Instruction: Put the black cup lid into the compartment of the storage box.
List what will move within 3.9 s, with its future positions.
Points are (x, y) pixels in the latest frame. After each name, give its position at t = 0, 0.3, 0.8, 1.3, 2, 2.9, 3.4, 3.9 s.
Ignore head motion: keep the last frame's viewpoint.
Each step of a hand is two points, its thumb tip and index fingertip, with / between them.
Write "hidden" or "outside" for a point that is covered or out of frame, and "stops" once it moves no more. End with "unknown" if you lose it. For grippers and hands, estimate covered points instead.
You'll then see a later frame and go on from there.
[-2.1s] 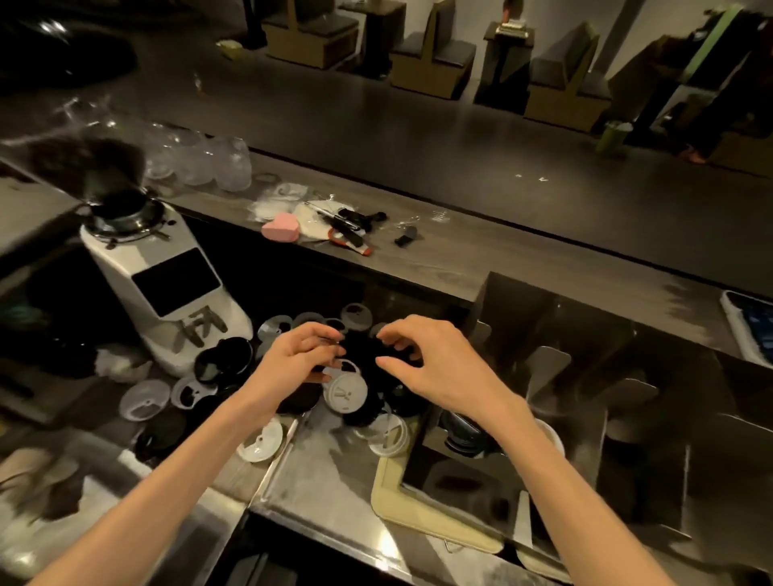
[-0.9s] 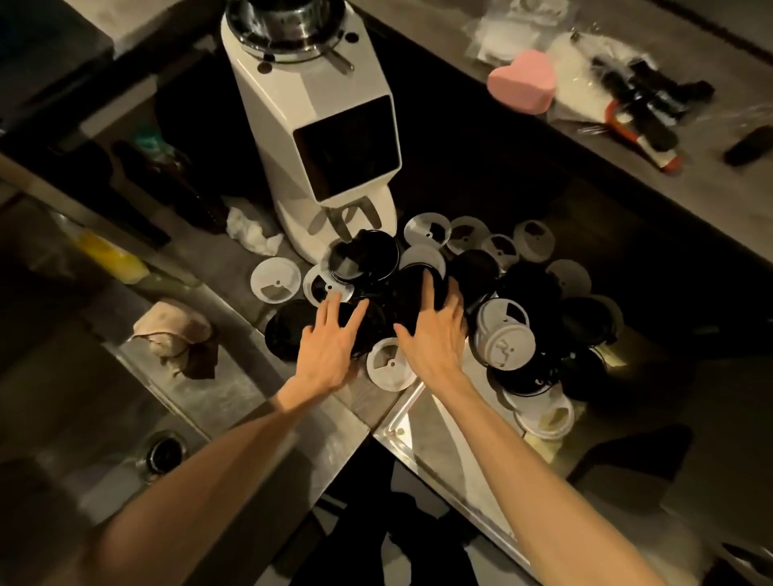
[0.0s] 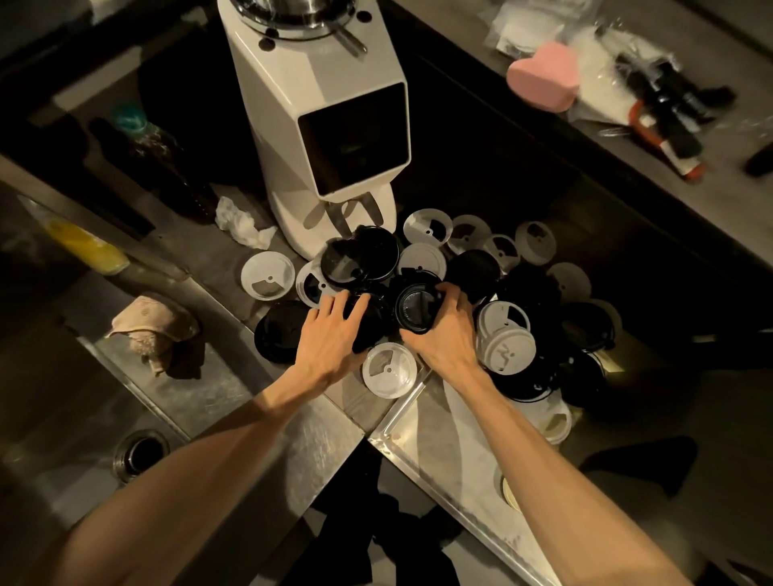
stack of black cup lids: (366, 314) (364, 315) (374, 318) (441, 358) outside outside outside outside
black cup lid: (418, 304) (422, 299) (457, 299) (529, 335) outside outside outside (767, 531)
left hand: (373, 352)/(360, 296) (374, 349)/(356, 293) (392, 317)/(378, 288) (459, 318)/(496, 320) outside outside outside outside
right hand: (400, 328)/(441, 294) (405, 322)/(441, 284) (432, 333)/(473, 279) (511, 395)/(546, 302) outside outside outside outside

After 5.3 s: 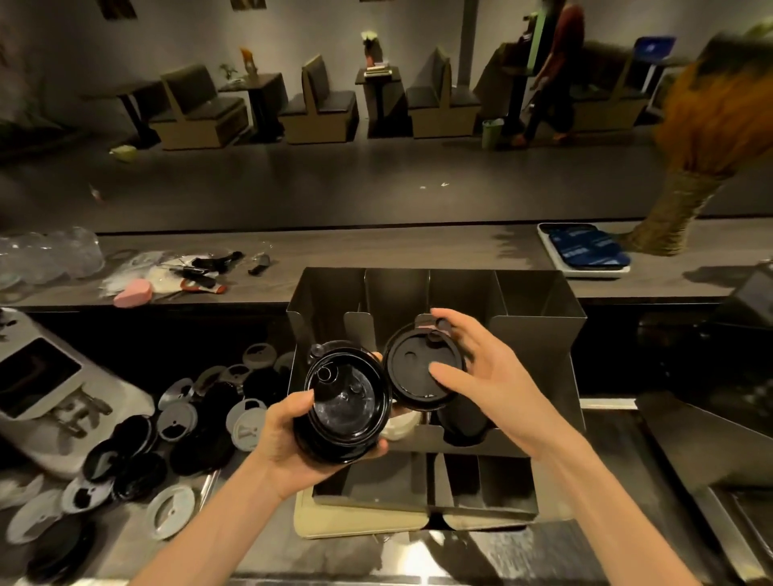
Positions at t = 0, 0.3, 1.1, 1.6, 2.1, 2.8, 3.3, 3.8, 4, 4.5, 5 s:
stack of black cup lids: (343, 401) (369, 410) (399, 422) (369, 397) (358, 408) (369, 399) (393, 393) (402, 409) (414, 412) (389, 391) (376, 397)
black cup lid: (424, 364) (441, 369) (468, 388) (483, 385) (461, 397) (455, 410) (483, 417) (483, 417) (483, 417) (483, 417) hidden
black cup lid: hidden hidden hidden hidden hidden hidden hidden (455, 369) (461, 366) (487, 361) (454, 404)
left hand: (345, 386)/(381, 375) (363, 398)/(397, 377) (394, 432)/(427, 401) (372, 374)/(404, 367) (362, 384)/(394, 374) (373, 379)/(400, 372) (401, 387)/(415, 371) (414, 378)/(433, 377) (440, 384)/(448, 373) (396, 360)/(411, 346) (377, 364)/(398, 352)
right hand: (425, 371)/(428, 315) (426, 407)/(438, 336) (456, 415)/(455, 358) (469, 416)/(466, 349) (460, 416)/(441, 364) (467, 418)/(442, 388) (411, 424)/(403, 311) (453, 377)/(446, 325) (456, 362)/(456, 320) (476, 391)/(479, 317) (455, 422)/(446, 377)

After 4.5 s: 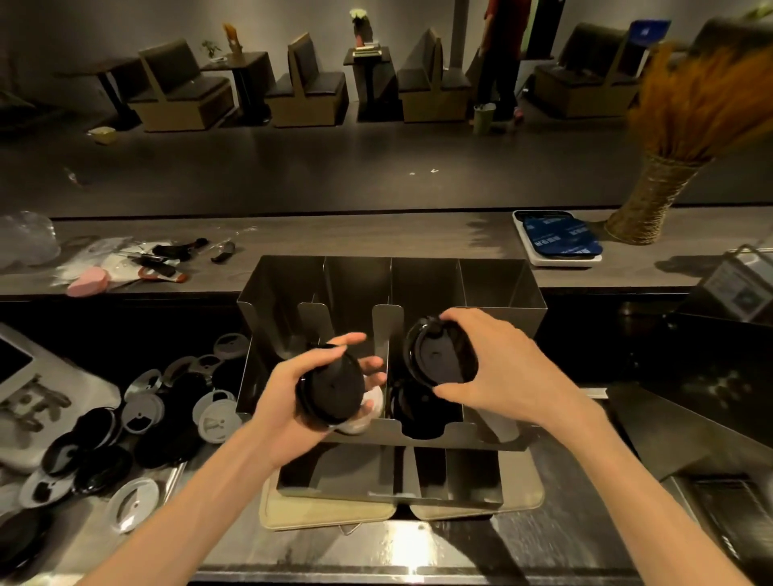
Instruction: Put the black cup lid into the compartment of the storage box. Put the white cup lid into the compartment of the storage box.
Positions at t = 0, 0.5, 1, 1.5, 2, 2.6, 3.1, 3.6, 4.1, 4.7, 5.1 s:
stack of black cup lids: (331, 387) (318, 394) (318, 395) (359, 388) (433, 372) (414, 398) (413, 402) (415, 400) (422, 398) stops
black cup lid: (441, 354) (415, 397) (410, 404) (413, 407) (417, 412) hidden hidden hidden hidden hidden hidden
left hand: (344, 353)/(364, 339) (324, 358)/(349, 345) (322, 340)/(363, 351) (345, 325)/(392, 347) (338, 350)/(357, 338) (324, 357)/(340, 346) (333, 354)/(350, 345) (335, 348)/(351, 340) (268, 325)/(281, 310) (95, 446)/(104, 434) (114, 530)/(106, 517)
right hand: (427, 385)/(435, 308) (414, 415)/(409, 369) (429, 425)/(408, 373) (352, 422)/(351, 335) (421, 397)/(419, 325) (407, 414)/(397, 359) (419, 418)/(406, 376) (418, 425)/(404, 365) (289, 322)/(289, 296) (132, 424)/(141, 404) (229, 480)/(239, 461)

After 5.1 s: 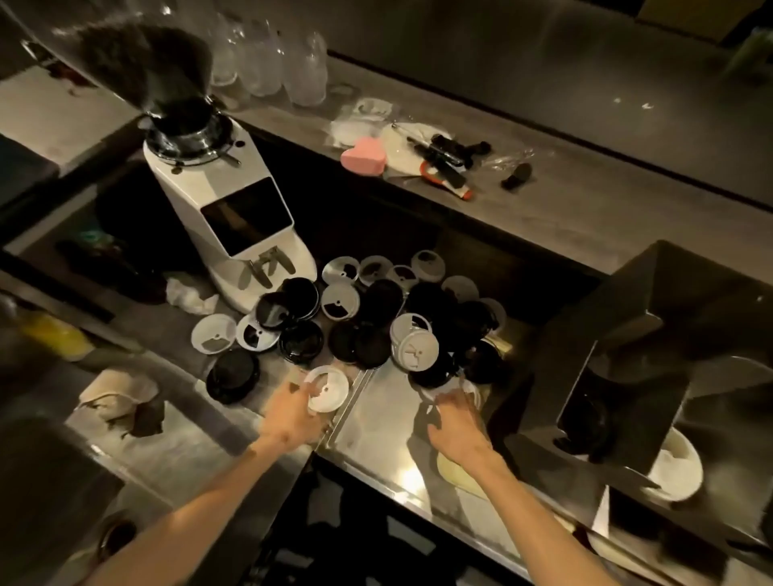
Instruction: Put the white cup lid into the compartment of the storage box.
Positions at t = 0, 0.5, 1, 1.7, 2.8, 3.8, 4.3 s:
stack of white cup lids: (326, 388) (327, 387) (348, 385) (396, 379) (556, 389) (662, 410) (648, 412)
white cup lid: (457, 393) (449, 395) (441, 390) (424, 368) (568, 387) (737, 478) (658, 457)
left hand: (328, 420)/(316, 399) (346, 417)/(326, 368) (370, 409)/(343, 371) (421, 363)/(437, 379) (595, 402)/(594, 374) (720, 390)/(726, 401) (699, 395)/(714, 402)
right hand: (432, 426)/(436, 406) (452, 439)/(443, 410) (439, 411)/(440, 404) (413, 381)/(413, 380) (542, 443)/(615, 358) (716, 506)/(766, 413) (663, 484)/(662, 428)

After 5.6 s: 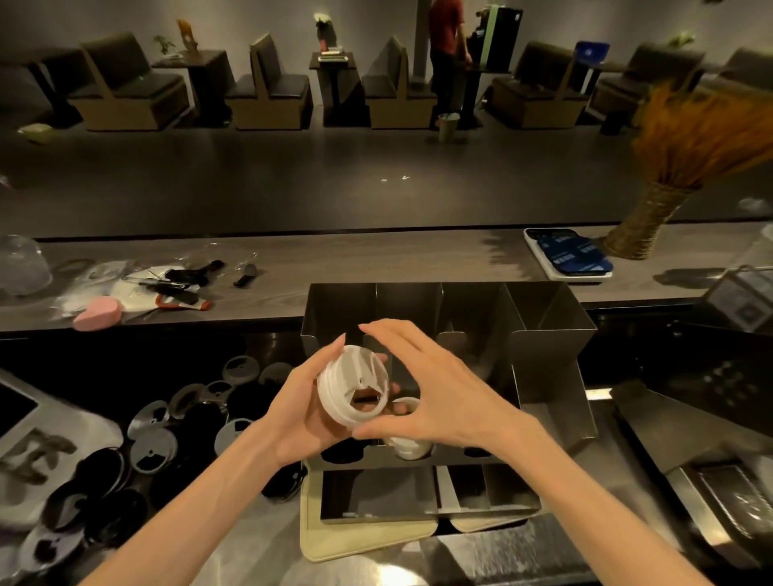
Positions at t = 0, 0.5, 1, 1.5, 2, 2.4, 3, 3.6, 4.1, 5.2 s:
stack of white cup lids: (353, 385) (377, 384) (371, 381) (331, 377) (320, 389) (331, 397) (375, 380) (379, 375) (404, 408) (396, 422)
white cup lid: hidden hidden (386, 376) (414, 398) (398, 423) (399, 427) (403, 426) (409, 426) hidden hidden
left hand: (344, 342)/(383, 360) (381, 373)/(402, 362) (372, 364)/(398, 353) (348, 343)/(375, 350) (334, 354)/(367, 362) (346, 357)/(378, 372) (384, 370)/(405, 360) (399, 391)/(405, 349) (357, 349)/(359, 331) (276, 408)/(282, 393)
right hand: (356, 429)/(360, 328) (383, 431)/(373, 333) (380, 423)/(371, 334) (400, 425)/(399, 358) (400, 442)/(384, 396) (402, 444)/(383, 398) (353, 415)/(367, 343) (370, 403)/(379, 327) (399, 433)/(387, 363) (338, 422)/(331, 389)

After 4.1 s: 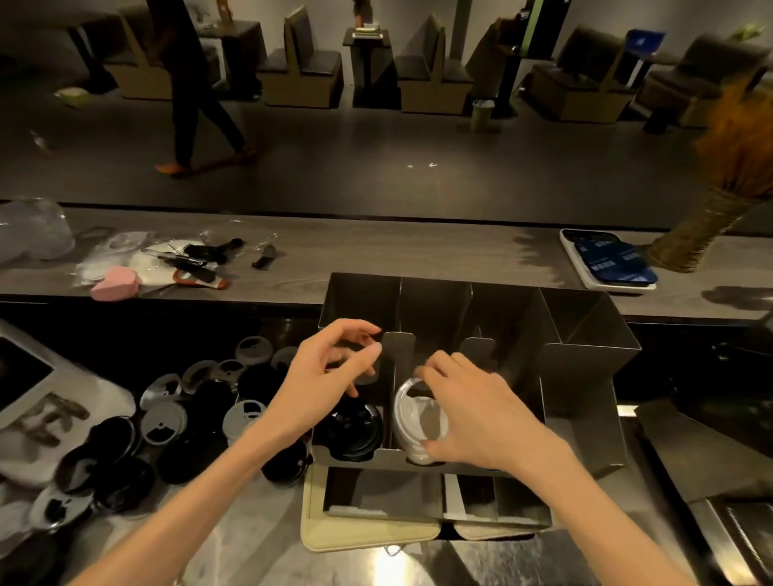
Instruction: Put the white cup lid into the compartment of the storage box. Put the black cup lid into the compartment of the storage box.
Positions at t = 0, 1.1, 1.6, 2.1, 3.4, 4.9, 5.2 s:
stack of white cup lids: (422, 414) (412, 427) stops
black cup lid: hidden (122, 485) (122, 485) (122, 485) (110, 511) (107, 455) (128, 429)
stack of black cup lids: hidden hidden (181, 453) (181, 453) (160, 465) (124, 438) (155, 409)
left hand: (377, 349)/(380, 329) (287, 401)/(294, 386) (187, 493)/(190, 472) (123, 552)/(118, 518) (123, 522)/(108, 531) (92, 424)/(130, 421) (125, 398)/(160, 386)
right hand: (414, 441)/(406, 364) (350, 424)/(345, 387) (195, 477)/(201, 443) (186, 517)/(191, 486) (159, 497)/(175, 450) (116, 479)/(148, 414) (145, 446)/(169, 372)

